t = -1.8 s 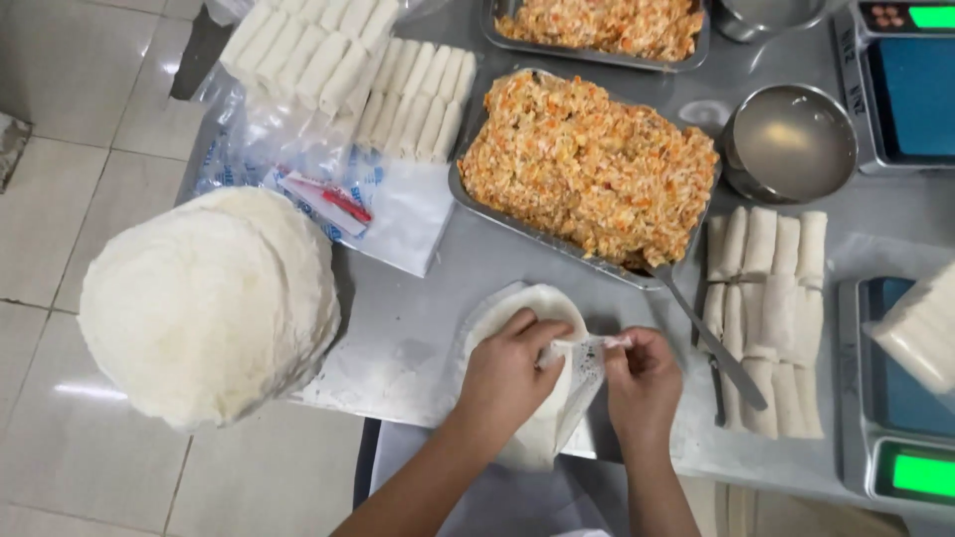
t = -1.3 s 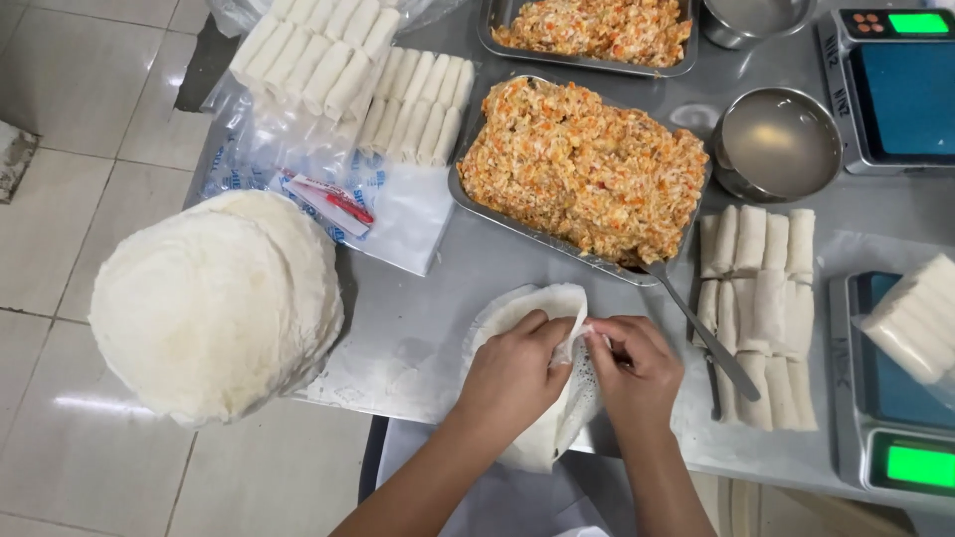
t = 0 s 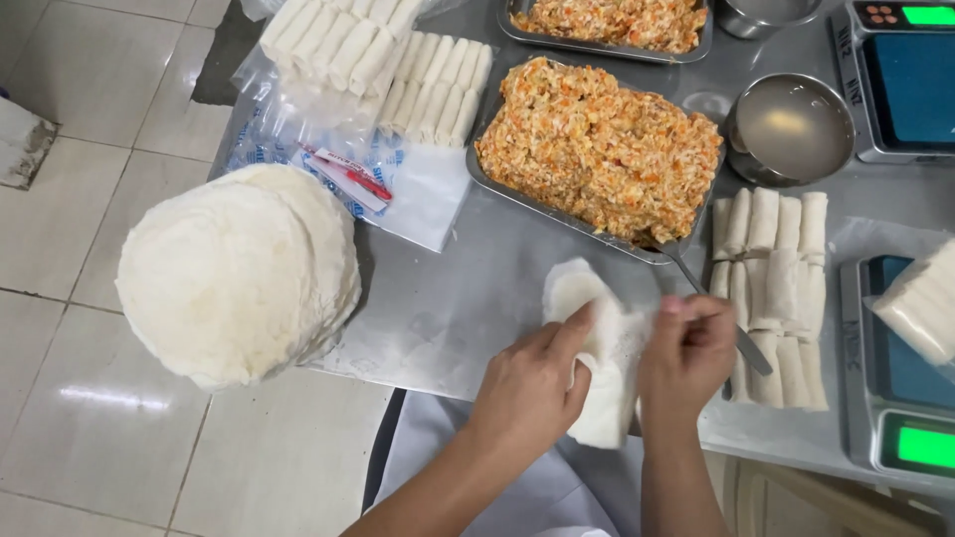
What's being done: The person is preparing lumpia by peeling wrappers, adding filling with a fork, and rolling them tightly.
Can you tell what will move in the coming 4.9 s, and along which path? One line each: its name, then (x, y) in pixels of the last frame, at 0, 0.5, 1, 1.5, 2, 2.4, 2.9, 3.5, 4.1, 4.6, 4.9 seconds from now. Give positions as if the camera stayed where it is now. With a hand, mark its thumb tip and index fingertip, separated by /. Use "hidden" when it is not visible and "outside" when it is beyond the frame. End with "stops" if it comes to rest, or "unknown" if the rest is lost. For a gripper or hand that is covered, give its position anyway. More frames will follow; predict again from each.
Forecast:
small bunch of white wrappers: (594, 355) (583, 359) (564, 310) (600, 340) (598, 347) (599, 357) (599, 334) (599, 363) (604, 354) (574, 338) (570, 340)
left hand: (573, 360)/(595, 304) (549, 351)/(576, 298) (585, 316)/(600, 258) (591, 301)/(612, 266) (587, 324)/(606, 310) (587, 342)/(611, 301) (596, 309)/(606, 304) (611, 330)/(617, 292) (585, 331)/(616, 292) (529, 281)/(560, 275) (506, 271)/(524, 266)
right hand: (668, 299)/(673, 317) (595, 309)/(621, 333) (606, 280)/(614, 290) (619, 293)/(643, 284) (610, 309)/(610, 312) (643, 290)/(633, 291) (666, 280)/(664, 283) (619, 306)/(643, 299) (627, 299)/(637, 296) (675, 297)/(642, 280) (636, 281)/(646, 291)

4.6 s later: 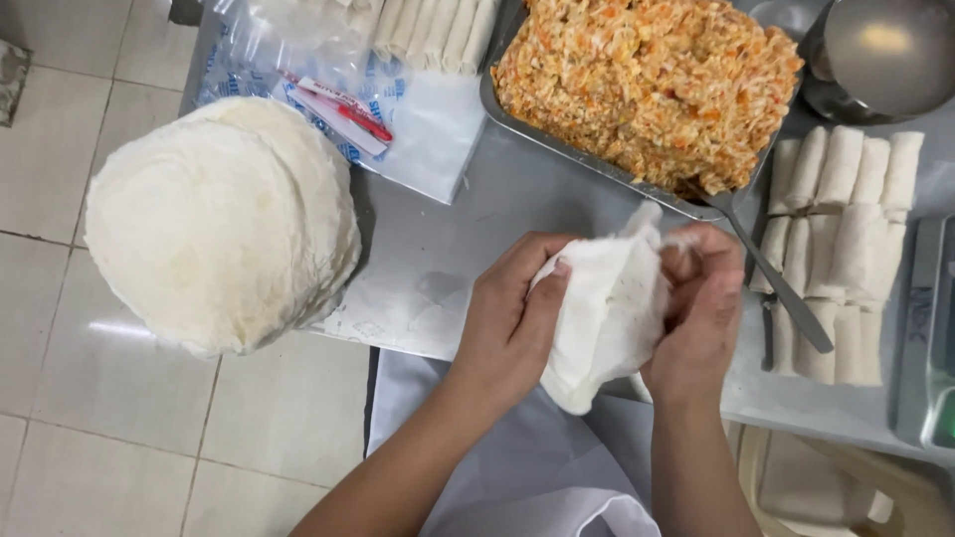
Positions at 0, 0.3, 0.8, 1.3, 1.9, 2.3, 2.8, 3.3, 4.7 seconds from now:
metal fork: (760, 263) (760, 263) (760, 263) (760, 263) (760, 263) (747, 245) (761, 208) (817, 208) (586, 293)
small bunch of white wrappers: (601, 313) (595, 314) (578, 313) (315, 277) (192, 216) stops
thin white lumpia wrapper: hidden hidden (649, 258) (625, 298) (593, 279) (562, 244) (577, 240) (542, 239) (517, 244)
left hand: (557, 258)/(595, 249) (529, 244)/(550, 235) (544, 266)/(555, 246) (136, 224)/(163, 264) (499, 230)/(542, 228) (518, 212)/(537, 195) (567, 307)/(570, 312) (472, 285)/(467, 288) (512, 341)/(510, 326)
right hand: (732, 276)/(686, 249) (680, 251)/(691, 262) (655, 256)/(657, 269) (692, 278)/(704, 289) (578, 430)/(572, 355) (765, 269)/(763, 217) (823, 265)/(785, 209) (860, 268)/(834, 218) (632, 343)/(598, 298)

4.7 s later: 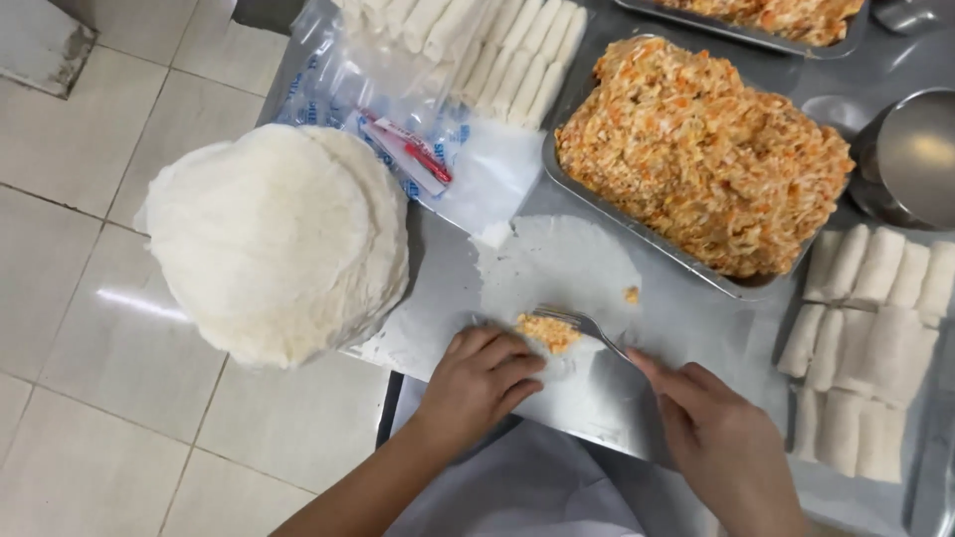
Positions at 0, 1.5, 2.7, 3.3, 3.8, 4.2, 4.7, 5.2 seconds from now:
metal fork: (615, 349) (695, 333) stops
thin white lumpia wrapper: (555, 295) (550, 341) (536, 368) (573, 365) (579, 357) (561, 338) (539, 373) (523, 393)
left hand: (540, 389)/(540, 373) (601, 356)/(609, 333) (503, 382)/(505, 365) (543, 381)/(574, 376) (551, 380)/(584, 377) (570, 402)/(583, 368) (538, 401)/(557, 392) (534, 418)/(530, 399)
right hand: (656, 405)/(627, 356) (548, 403)/(524, 385) (556, 399)/(556, 386) (578, 393)/(583, 362) (604, 397)/(603, 387) (590, 399)/(639, 331) (740, 329)/(751, 267) (541, 411)/(547, 337)

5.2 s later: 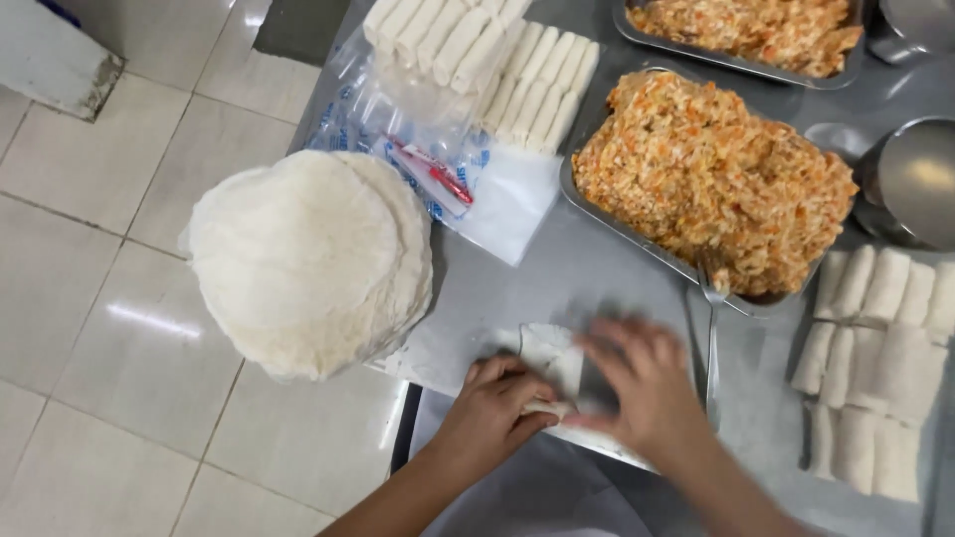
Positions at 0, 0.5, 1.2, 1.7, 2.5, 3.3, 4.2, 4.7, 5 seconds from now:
small bunch of white wrappers: (293, 246) (293, 246) (293, 246) (293, 246) (343, 233) (606, 338) (601, 353) (607, 369) (600, 382)
thin white lumpia wrapper: (548, 388) (551, 360) (559, 334) (560, 413) (923, 462) stops
left hand: (556, 414)/(551, 396) (548, 379)/(537, 362) (544, 341)/(549, 332) (513, 362)/(520, 349) (435, 290)/(437, 281) (656, 432)/(671, 423) (594, 392)/(615, 368) (616, 385)/(650, 360) (612, 387)/(641, 359)
right hand: (564, 407)/(570, 335) (556, 382)/(557, 361) (578, 344)/(567, 323) (576, 430)/(567, 398) (823, 500)/(775, 478) (663, 444)/(676, 401) (654, 429)/(651, 401) (642, 403)/(657, 355) (639, 397)/(652, 344)

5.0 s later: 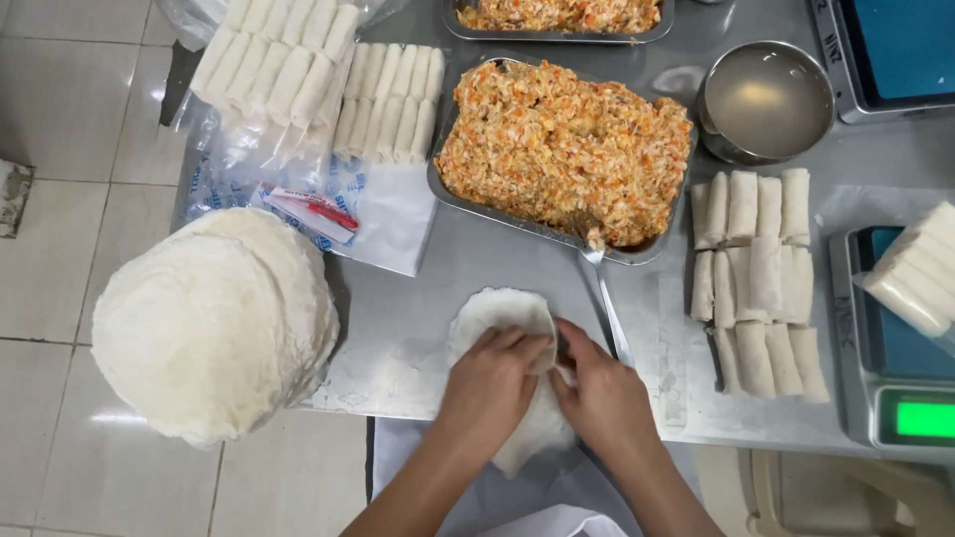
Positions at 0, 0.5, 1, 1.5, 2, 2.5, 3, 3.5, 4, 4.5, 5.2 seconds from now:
metal fork: (606, 297) (606, 297) (606, 297) (606, 297) (653, 295) (705, 288) (672, 238) (626, 347) (608, 401) (675, 246) (672, 298)
small bunch of white wrappers: (512, 373) (516, 376) (515, 388) (169, 327) (188, 336) stops
thin white lumpia wrapper: hidden hidden (558, 381) (517, 349) (506, 294) (547, 345) (526, 329) (523, 343) (525, 339) (541, 354) (523, 361)
left hand: (524, 374)/(543, 340) (524, 386)/(544, 326) (466, 346)/(475, 344) (143, 347)/(77, 313) (521, 351)/(514, 326) (462, 358)/(447, 367) (522, 358)/(525, 331) (495, 421)/(501, 417) (508, 419)/(502, 424) (526, 384)/(526, 376) (488, 380)/(490, 364)
right hand: (557, 376)/(558, 322) (569, 357)/(555, 308) (570, 340)/(559, 332) (603, 328)/(606, 300) (669, 333)/(657, 291) (721, 338)/(714, 301) (717, 278)/(683, 241) (684, 387)/(638, 340) (654, 439)/(612, 406) (708, 290)/(680, 254) (544, 398)/(539, 382)

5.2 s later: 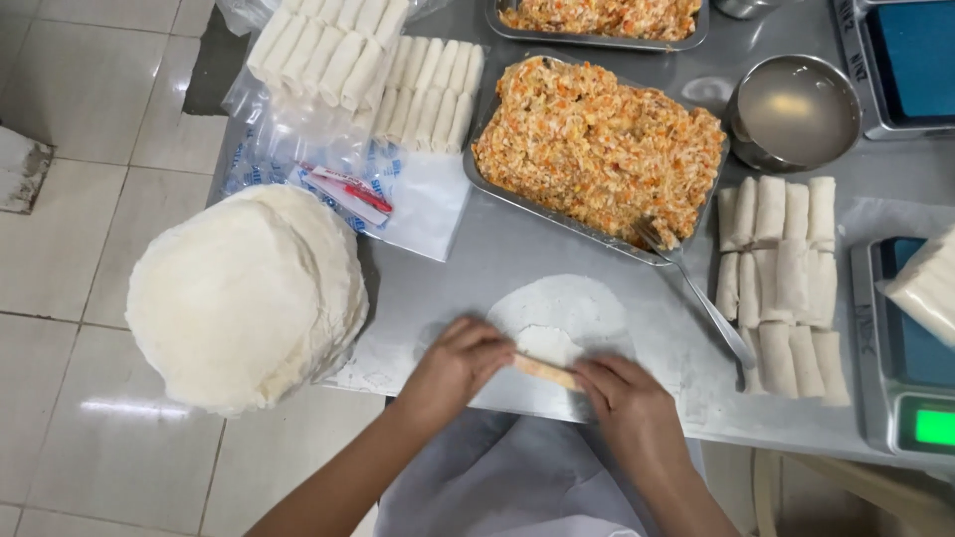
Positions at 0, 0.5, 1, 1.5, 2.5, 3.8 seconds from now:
thin white lumpia wrapper: (552, 346) (585, 344) (575, 330) (556, 295) (540, 344) (590, 403)
left hand: (516, 362)/(519, 347) (548, 379)/(564, 373) (561, 371)/(587, 323) (540, 338)/(570, 324) (530, 376)/(524, 364) (540, 383)/(533, 380)
right hand: (571, 383)/(567, 368) (549, 377)/(562, 317) (574, 380)/(587, 352) (768, 167)/(804, 135) (545, 381)/(543, 359) (618, 413)/(601, 380)

